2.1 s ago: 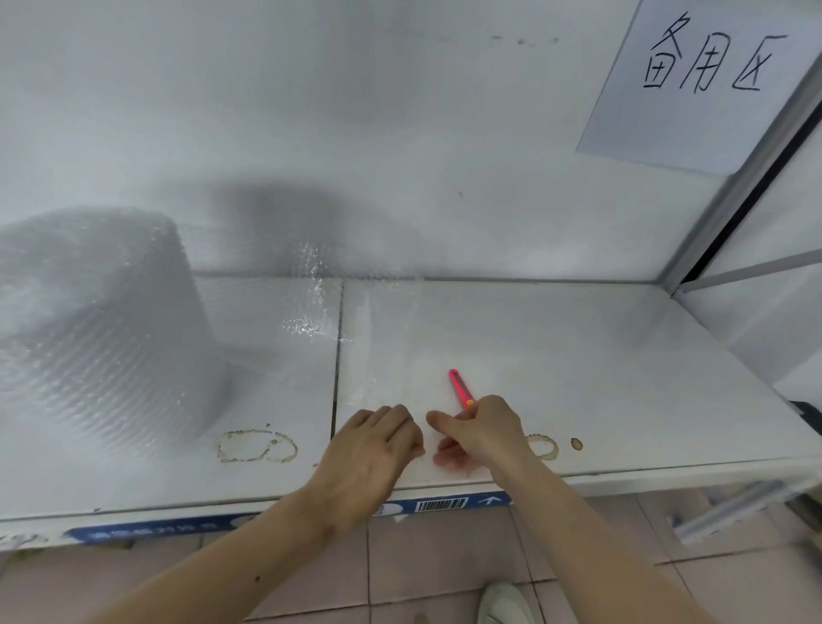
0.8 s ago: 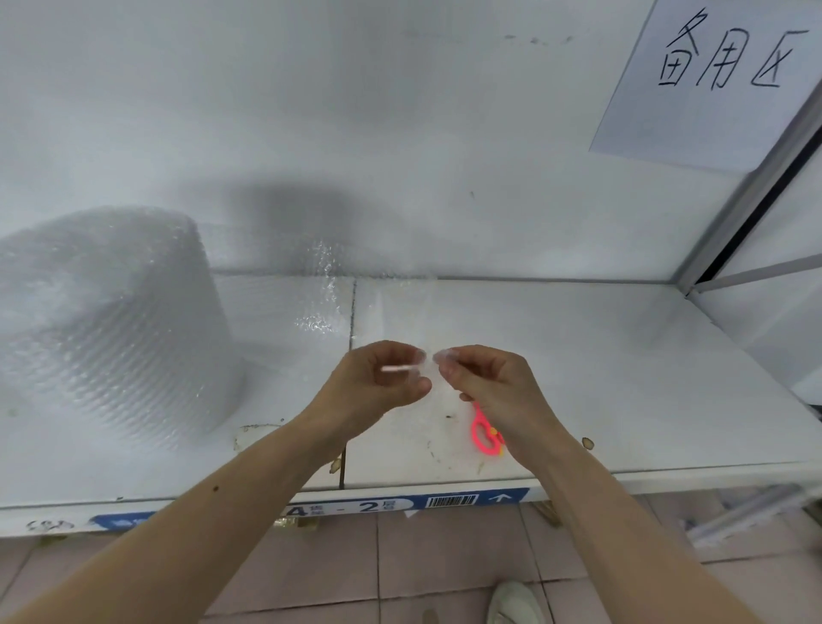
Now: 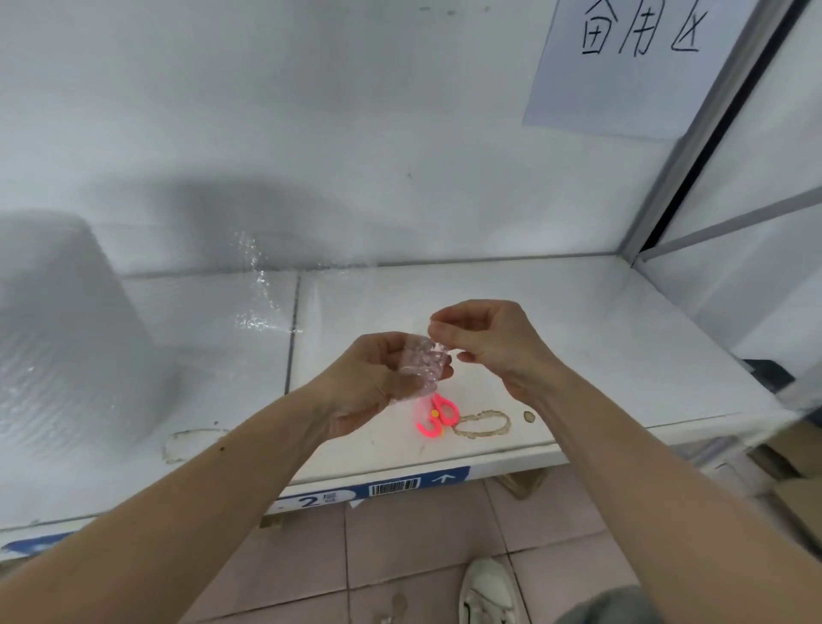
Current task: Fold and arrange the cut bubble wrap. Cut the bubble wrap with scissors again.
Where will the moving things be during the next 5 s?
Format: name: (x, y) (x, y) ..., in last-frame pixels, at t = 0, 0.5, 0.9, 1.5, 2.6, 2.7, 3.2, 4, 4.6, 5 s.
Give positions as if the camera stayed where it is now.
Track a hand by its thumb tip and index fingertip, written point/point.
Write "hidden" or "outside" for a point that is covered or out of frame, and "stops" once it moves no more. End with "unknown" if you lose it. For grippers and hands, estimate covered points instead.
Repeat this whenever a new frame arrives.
bubble wrap roll: (64, 337) (64, 337) (64, 337) (64, 337) (64, 337) (64, 337) (64, 337) (64, 337) (64, 337) (13, 343)
cut bubble wrap piece: (425, 360) (507, 347) (541, 323) (565, 275) (575, 268) (575, 268) hidden hidden hidden hidden
left hand: (421, 393)/(434, 354) (501, 355)/(504, 344) (531, 323)/(526, 317) (550, 271)/(552, 268) (552, 263)/(552, 256) (551, 261)/(552, 255) (521, 272)/(520, 266) (289, 382)/(291, 361) (308, 372)/(300, 367) (303, 363)/(289, 356)
right hand: (428, 330)/(432, 323) (517, 322)/(524, 312) (552, 305)/(561, 306) (579, 270)/(587, 267) (603, 260)/(598, 255) (604, 260)/(598, 256) (581, 279)/(574, 271) (404, 387)/(395, 372) (344, 368)/(382, 343) (329, 343)/(336, 350)

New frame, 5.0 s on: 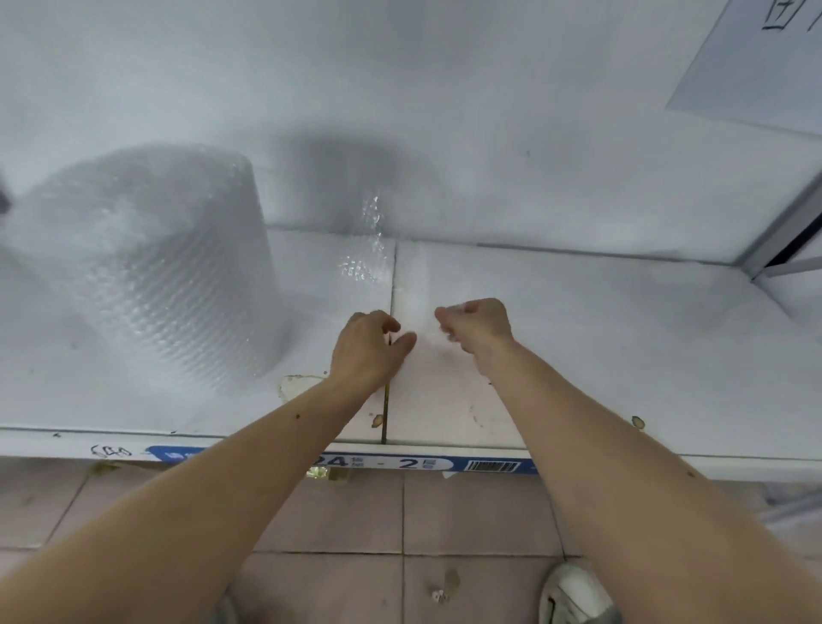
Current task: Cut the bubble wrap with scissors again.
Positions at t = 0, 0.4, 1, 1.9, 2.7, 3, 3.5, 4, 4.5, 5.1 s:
pink scissors: (520, 400) (520, 400) (526, 379) (541, 294) (459, 325) (458, 339) (445, 338) stops
bubble wrap roll: (161, 270) (155, 270) (180, 266) (165, 274) stops
left hand: (412, 329)/(394, 321) (430, 308)/(437, 322) (450, 322)/(441, 318) (436, 267)/(419, 255) (452, 271)/(442, 258) (448, 272)/(433, 265) (444, 280)/(432, 277) (453, 284)/(437, 287) stops
right hand: (436, 314)/(444, 322) (471, 303)/(465, 319) (525, 404)/(558, 401) (495, 333)/(506, 317) (430, 335)/(433, 366) (419, 352)/(424, 386) (430, 338)/(419, 395) (425, 341)/(416, 394) (429, 340)/(411, 383) (429, 338)/(420, 382)

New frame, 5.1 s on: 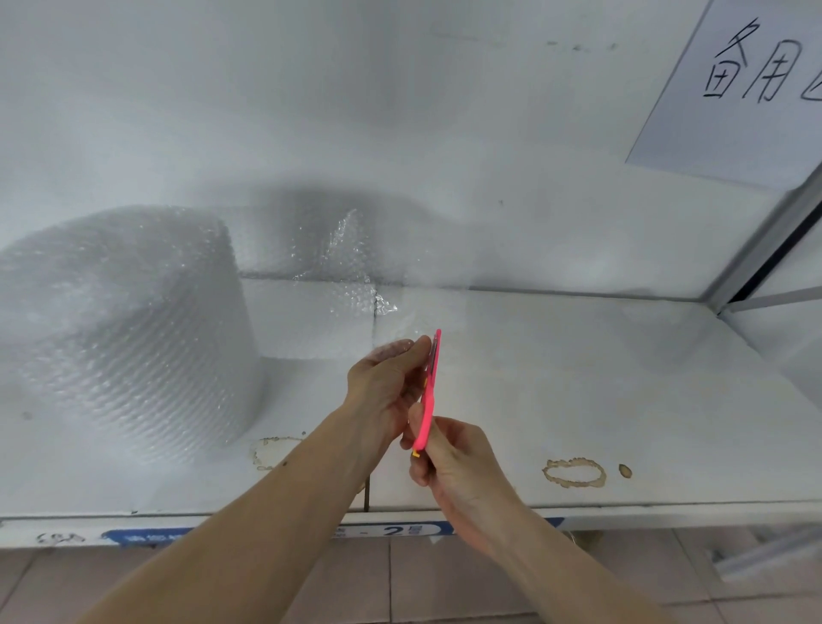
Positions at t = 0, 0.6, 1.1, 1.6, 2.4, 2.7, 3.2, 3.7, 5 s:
pink scissors: (429, 392) (432, 388) (440, 381) (442, 377) (443, 370) (445, 371) (449, 361) (456, 356) (444, 355)
left hand: (435, 343)/(418, 343) (436, 345)/(417, 346) (441, 351)/(421, 350) (439, 346)/(428, 348) (436, 327)/(432, 346) (435, 339)/(427, 340) (437, 345)/(431, 346) (442, 350)/(435, 347) (447, 325)/(432, 353)
right hand: (411, 403)/(403, 446) (415, 395)/(415, 443) (423, 387)/(420, 429) (426, 381)/(424, 427) (428, 376)/(426, 419) (429, 376)/(425, 418) (432, 368)/(421, 405) (439, 362)/(432, 398) (427, 367)/(419, 403)

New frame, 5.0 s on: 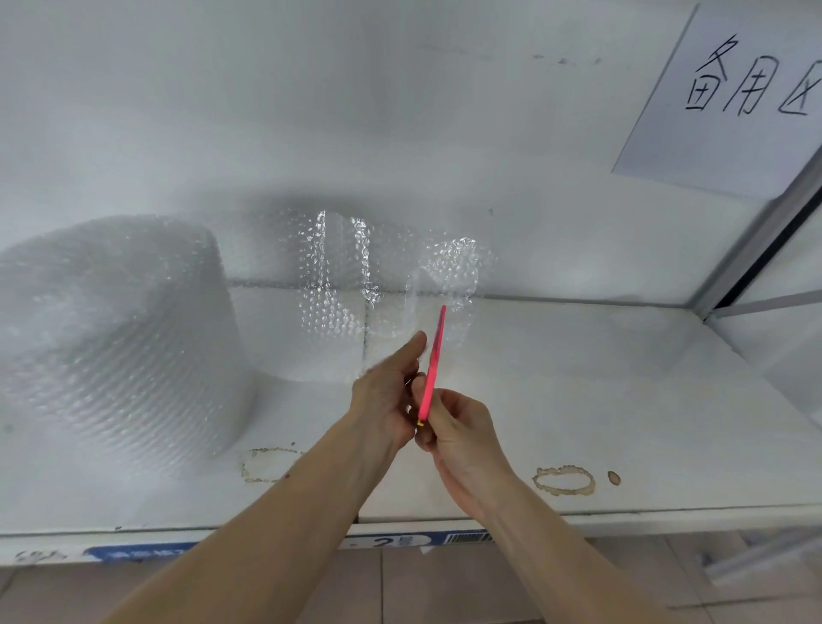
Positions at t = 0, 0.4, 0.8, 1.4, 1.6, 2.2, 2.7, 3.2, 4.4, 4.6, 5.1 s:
pink scissors: (433, 365) (440, 353) (444, 347) (449, 341) (452, 336) (453, 332) (456, 330) (460, 328) (470, 321) (473, 318) (475, 314)
left hand: (436, 334)/(422, 363) (444, 340)/(432, 364) (445, 342)/(434, 360) (447, 346)/(436, 356) (446, 348)/(436, 352) (444, 355)/(433, 354) (447, 358)/(434, 354) (447, 355)/(434, 357) (447, 360)/(433, 362) stops
right hand: (416, 377)/(408, 413) (420, 365)/(411, 403) (421, 360)/(415, 396) (424, 356)/(412, 390) (431, 349)/(421, 388) (433, 346)/(426, 383) (436, 345)/(430, 381) (441, 339)/(432, 381) (449, 327)/(439, 357) (451, 324)/(440, 355) (453, 319)/(445, 349)

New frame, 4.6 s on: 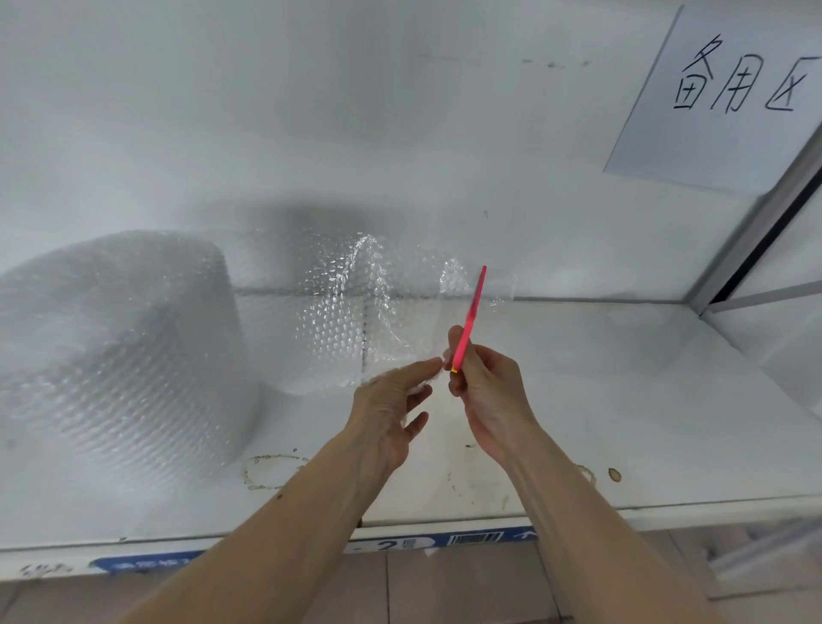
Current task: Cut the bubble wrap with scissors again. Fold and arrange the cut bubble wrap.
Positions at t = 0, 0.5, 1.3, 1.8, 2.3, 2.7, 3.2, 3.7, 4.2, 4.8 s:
pink scissors: (470, 320) (471, 316) (479, 314) (482, 309) (489, 324) (505, 365) (536, 401) (521, 436) (512, 451) (515, 450)
bubble wrap roll: (128, 359) (127, 359) (128, 358) (128, 359) (131, 358) (164, 357) stops
cut bubble wrap piece: hidden hidden hidden hidden hidden hidden (446, 385) (440, 405) (439, 428) (470, 419)
left hand: (444, 364)/(429, 367) (445, 366)/(429, 367) (446, 371)/(424, 371) (444, 374)/(424, 373) (433, 354)/(422, 366) (442, 391)/(401, 356) (460, 356)/(419, 359) (448, 381)/(445, 375) (451, 397)/(451, 383) (467, 412)/(469, 415)
right hand: (448, 327)/(438, 358) (450, 322)/(443, 352) (461, 319)/(456, 351) (464, 315)/(458, 349) (472, 329)/(470, 356) (490, 365)/(495, 395) (523, 414)/(552, 443) (524, 448)/(555, 450) (524, 473)/(506, 459) (480, 384)/(481, 381)

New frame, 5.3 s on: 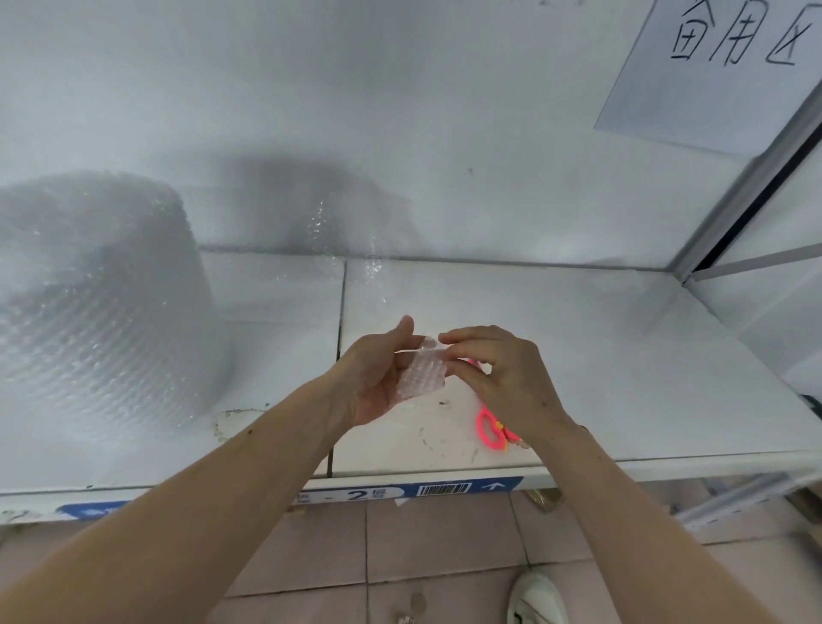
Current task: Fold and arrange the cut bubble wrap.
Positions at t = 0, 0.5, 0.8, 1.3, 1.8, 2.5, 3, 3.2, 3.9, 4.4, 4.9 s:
cut bubble wrap piece: (423, 369) (431, 378) (450, 376) (557, 336) (627, 294) (616, 284) (623, 280) (625, 279) hidden hidden hidden
left hand: (414, 324)/(439, 349) (436, 390)/(444, 344) (455, 376)/(466, 365) (545, 323)/(534, 327) (610, 291)/(606, 287) (598, 284)/(599, 278) (603, 269)/(605, 272) (605, 266)/(606, 268) (521, 293)/(521, 293) (317, 332)/(316, 329) (327, 335)/(324, 305)
right hand: (448, 358)/(437, 355) (451, 339)/(449, 336) (468, 341)/(470, 356) (587, 309)/(588, 327) (653, 282)/(653, 291) (637, 280)/(640, 278) (658, 268)/(654, 274) (658, 266)/(654, 270) (590, 299)/(597, 297) (437, 352)/(435, 346) (370, 310)/(401, 285)

